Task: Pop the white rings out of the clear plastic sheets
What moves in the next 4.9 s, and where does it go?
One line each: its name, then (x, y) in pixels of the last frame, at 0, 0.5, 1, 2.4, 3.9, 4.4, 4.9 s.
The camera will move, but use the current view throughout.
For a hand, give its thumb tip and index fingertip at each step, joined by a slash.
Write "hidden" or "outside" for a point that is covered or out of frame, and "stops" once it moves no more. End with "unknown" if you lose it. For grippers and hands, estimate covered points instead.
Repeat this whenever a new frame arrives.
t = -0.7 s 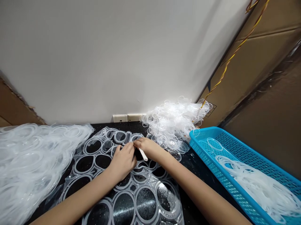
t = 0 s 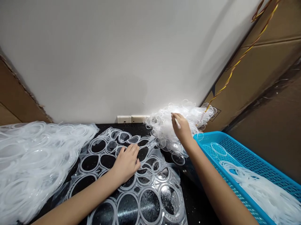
slim white hand tool: (177, 122) (184, 117) (161, 130) (147, 145) (150, 122) (149, 120) (138, 132)
thin white ring: hidden hidden (134, 140) (135, 140) (138, 132) hidden hidden
left hand: (138, 158)/(140, 148) (140, 157)/(140, 146) (139, 159)/(138, 150) (140, 163)/(140, 151) (136, 159)/(139, 147) (127, 153)/(127, 144) (126, 154)/(126, 144)
right hand: (171, 118)/(167, 116) (175, 112)/(175, 118) (147, 127)/(144, 129) (136, 143)/(133, 145) (143, 124)/(140, 125) (139, 123)/(140, 131) (128, 135)/(127, 140)

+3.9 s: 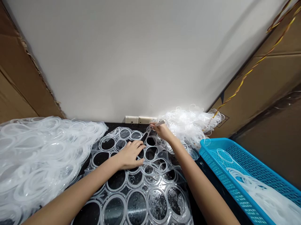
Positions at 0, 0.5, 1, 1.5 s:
slim white hand tool: (158, 124) (159, 122) (146, 133) (144, 141)
left hand: (144, 159)/(147, 148) (136, 153)/(135, 144) (135, 153)/(134, 144) (134, 154)/(133, 142)
right hand: (151, 125)/(148, 126) (149, 125)/(149, 132) (137, 136)/(135, 140) (141, 135)/(137, 133)

